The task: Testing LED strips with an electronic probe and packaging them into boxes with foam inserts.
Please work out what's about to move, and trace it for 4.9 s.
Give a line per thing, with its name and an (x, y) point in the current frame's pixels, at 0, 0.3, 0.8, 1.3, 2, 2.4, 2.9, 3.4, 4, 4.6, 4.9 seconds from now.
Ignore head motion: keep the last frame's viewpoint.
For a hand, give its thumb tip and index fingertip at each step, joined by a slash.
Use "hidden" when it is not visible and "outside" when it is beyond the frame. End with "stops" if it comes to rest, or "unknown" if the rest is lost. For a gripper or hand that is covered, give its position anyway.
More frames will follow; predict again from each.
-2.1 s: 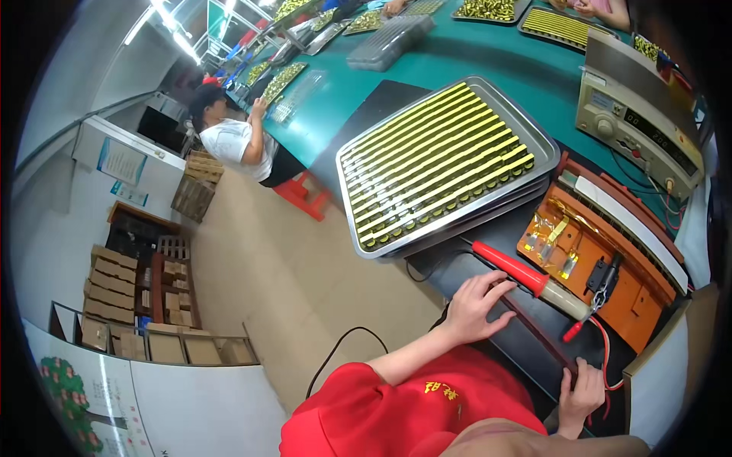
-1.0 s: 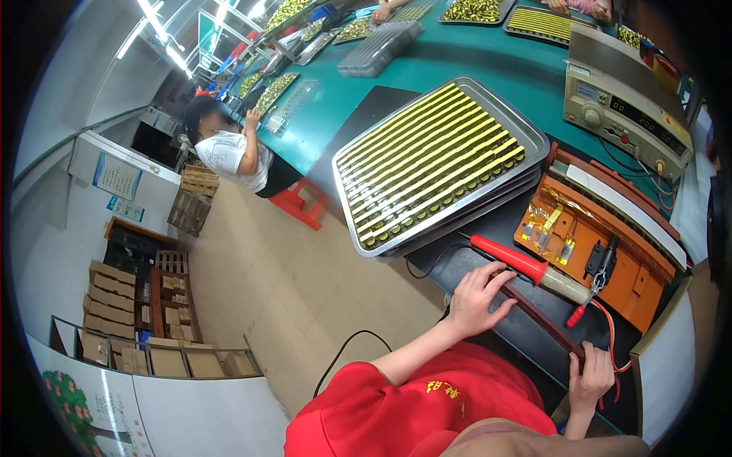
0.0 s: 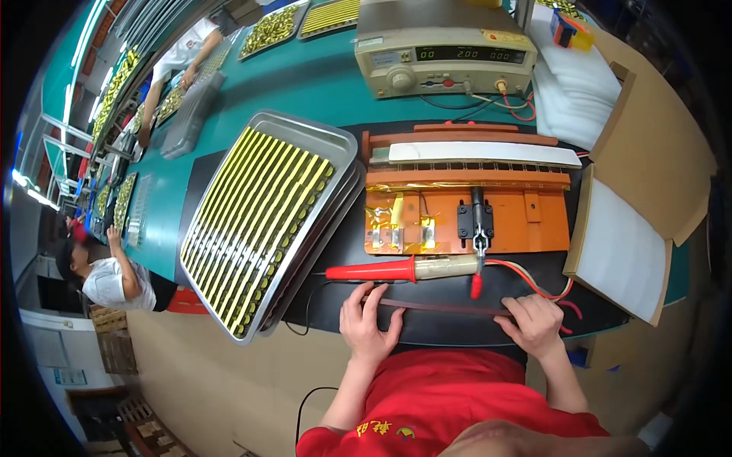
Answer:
long orange-brown holder bar: (444, 308) (444, 309) (445, 309) (444, 307) (459, 305) (450, 317) (446, 319) (441, 321) (450, 315) stops
left hand: (398, 309)/(384, 287) (399, 309)/(383, 287) (399, 308)/(383, 287) (396, 306)/(381, 286) (393, 302)/(385, 286) (375, 313)/(369, 303) (364, 315)/(363, 296) (366, 320)/(361, 299) (364, 311)/(364, 295) stops
right hand: (499, 318)/(510, 303) (499, 320)/(509, 304) (499, 318)/(509, 304) (498, 316)/(507, 302) (532, 313)/(530, 302) (535, 321)/(534, 312) (529, 320)/(530, 308) (526, 327)/(528, 312) (528, 318)/(531, 306) (528, 319)/(531, 306) unknown

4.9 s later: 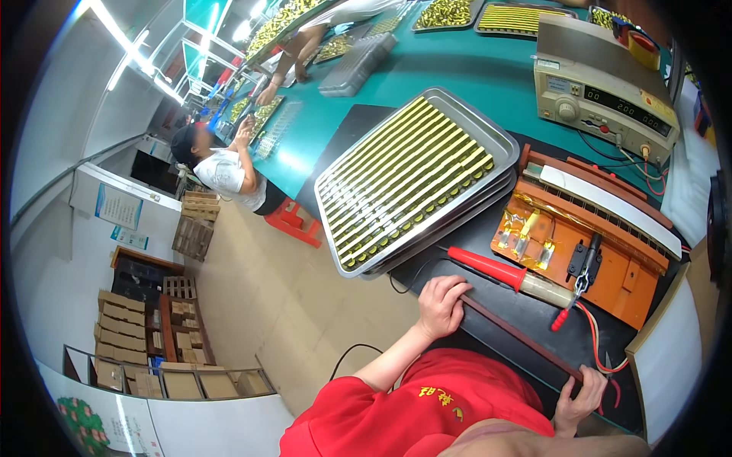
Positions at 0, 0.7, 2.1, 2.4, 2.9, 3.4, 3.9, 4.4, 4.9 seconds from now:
long orange-brown holder bar: (523, 337) (521, 337) (511, 309) (436, 222) (411, 211) (419, 213) (509, 332) (523, 332) (517, 348)
row of yellow components: (423, 215) (423, 215) (423, 215) (423, 215) (423, 215) (424, 220) (517, 309) (526, 317) (522, 334)
left hand: (458, 300)/(467, 284) (458, 301)/(467, 286) (416, 304)/(408, 291) (356, 277)/(347, 269) (351, 259)/(344, 253) (352, 266)/(346, 259) (374, 301)/(374, 293) (441, 290)/(442, 269) (446, 279)/(443, 261)

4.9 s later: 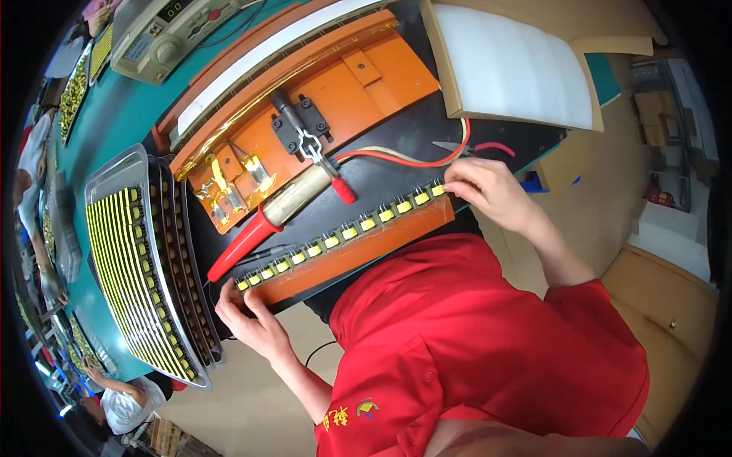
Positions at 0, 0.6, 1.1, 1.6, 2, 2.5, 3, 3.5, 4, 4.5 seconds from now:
long orange-brown holder bar: (357, 250) (361, 254) (359, 258) (358, 255) (346, 260) (334, 251) (259, 154) (345, 258) stops
row of yellow components: (348, 232) (356, 237) (358, 239) (352, 233) (338, 239) (325, 234) (255, 137) (337, 239) stops
left hand: (245, 291)/(227, 284) (280, 280)/(252, 265) (311, 286)/(264, 256) (306, 285)/(263, 254) (276, 302)/(233, 297) (260, 306)/(241, 298) (175, 277)/(163, 271) (245, 318)/(236, 312) (271, 302)/(253, 298) (298, 299)/(268, 295)
right hand: (450, 187)/(454, 181) (455, 184)/(460, 187) (452, 185)/(461, 192) (448, 181)/(456, 187) (448, 219)/(451, 186) (453, 193)/(443, 174) (467, 53)/(447, 37) (477, 202)/(460, 189) (459, 202)/(446, 194) (458, 208)/(459, 189)

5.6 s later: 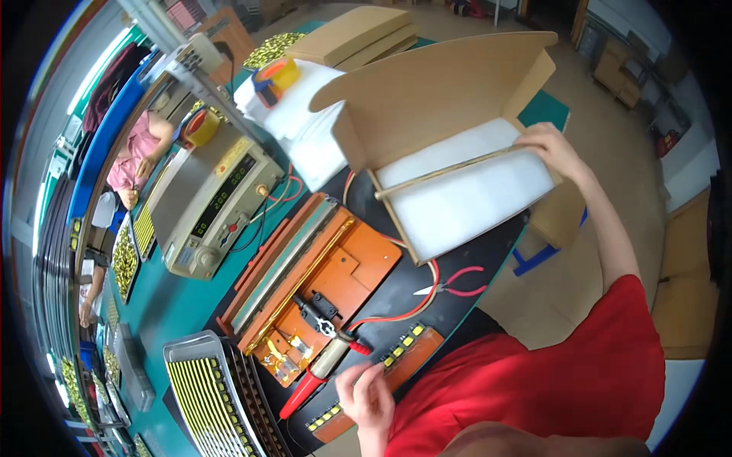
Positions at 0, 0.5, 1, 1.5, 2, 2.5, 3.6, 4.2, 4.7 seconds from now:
long flat white strip: (452, 168) (463, 181) (463, 181) (463, 181) (478, 158) (466, 183) (484, 179) (488, 188) (479, 188)
foam-lined open cardboard box: (448, 146) (445, 149) (426, 151) (438, 152) (443, 152) (441, 153) (444, 149) stops
left hand: (378, 373)/(379, 368) (469, 258)/(464, 230) (459, 257)/(457, 224) (445, 263)/(449, 235) (459, 255)/(446, 233) (459, 258)/(445, 235) (462, 256)/(449, 229) stops
right hand: (528, 154)/(518, 141) (479, 139)/(468, 96) (424, 111)/(424, 91) (458, 188)/(450, 174) (482, 179)/(466, 152) (466, 205)/(452, 182) (490, 196)/(474, 173) (494, 204)/(480, 181) (482, 201)/(470, 180)

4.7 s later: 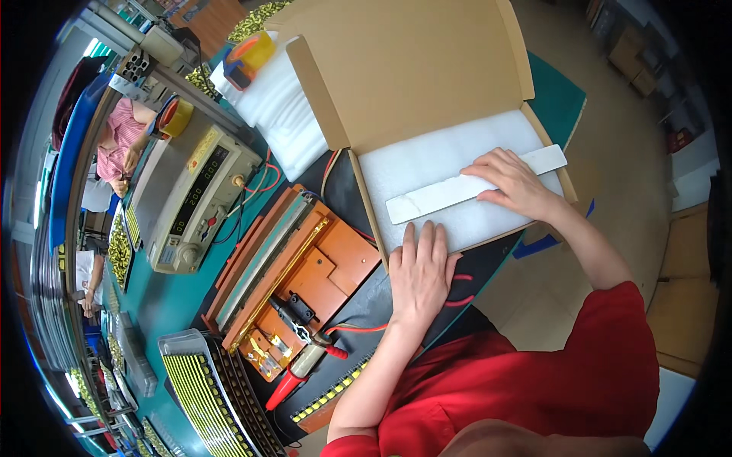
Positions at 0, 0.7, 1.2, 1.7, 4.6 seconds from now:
long flat white strip: (477, 183) (480, 147) (481, 177) (456, 199) (456, 199)
foam-lined open cardboard box: (437, 131) (435, 133) (440, 134) (424, 158) (424, 158)
left hand: (454, 256)/(439, 226) (453, 255)/(438, 226) (450, 261)/(441, 228) outside/(77, 369) unknown
right hand: (480, 196)/(467, 172) (484, 161)/(472, 135) (482, 183)/(469, 157) unknown

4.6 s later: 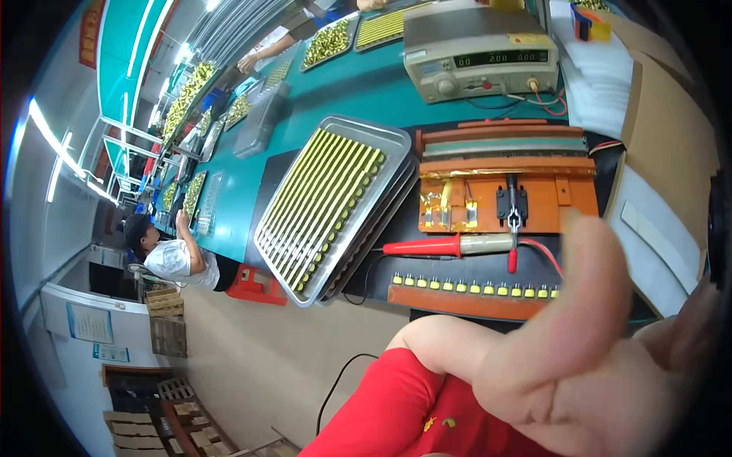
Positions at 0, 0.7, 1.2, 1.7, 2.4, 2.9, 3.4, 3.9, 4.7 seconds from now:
long orange-brown holder bar: (476, 305) (476, 305) (476, 305) (476, 305) (480, 311) (483, 314) (482, 296) (516, 139) (506, 133)
row of yellow components: (475, 288) (475, 288) (475, 288) (475, 288) (476, 294) (481, 295) (484, 284) (517, 150) (507, 145)
left hand: (410, 351)/(439, 443) (477, 377)/(554, 424) (414, 324)/(462, 329) (393, 311)/(382, 290) (408, 317)/(399, 286) (406, 315)/(403, 298) (390, 293)/(394, 284) (420, 152)/(417, 144) (415, 143)/(413, 136)

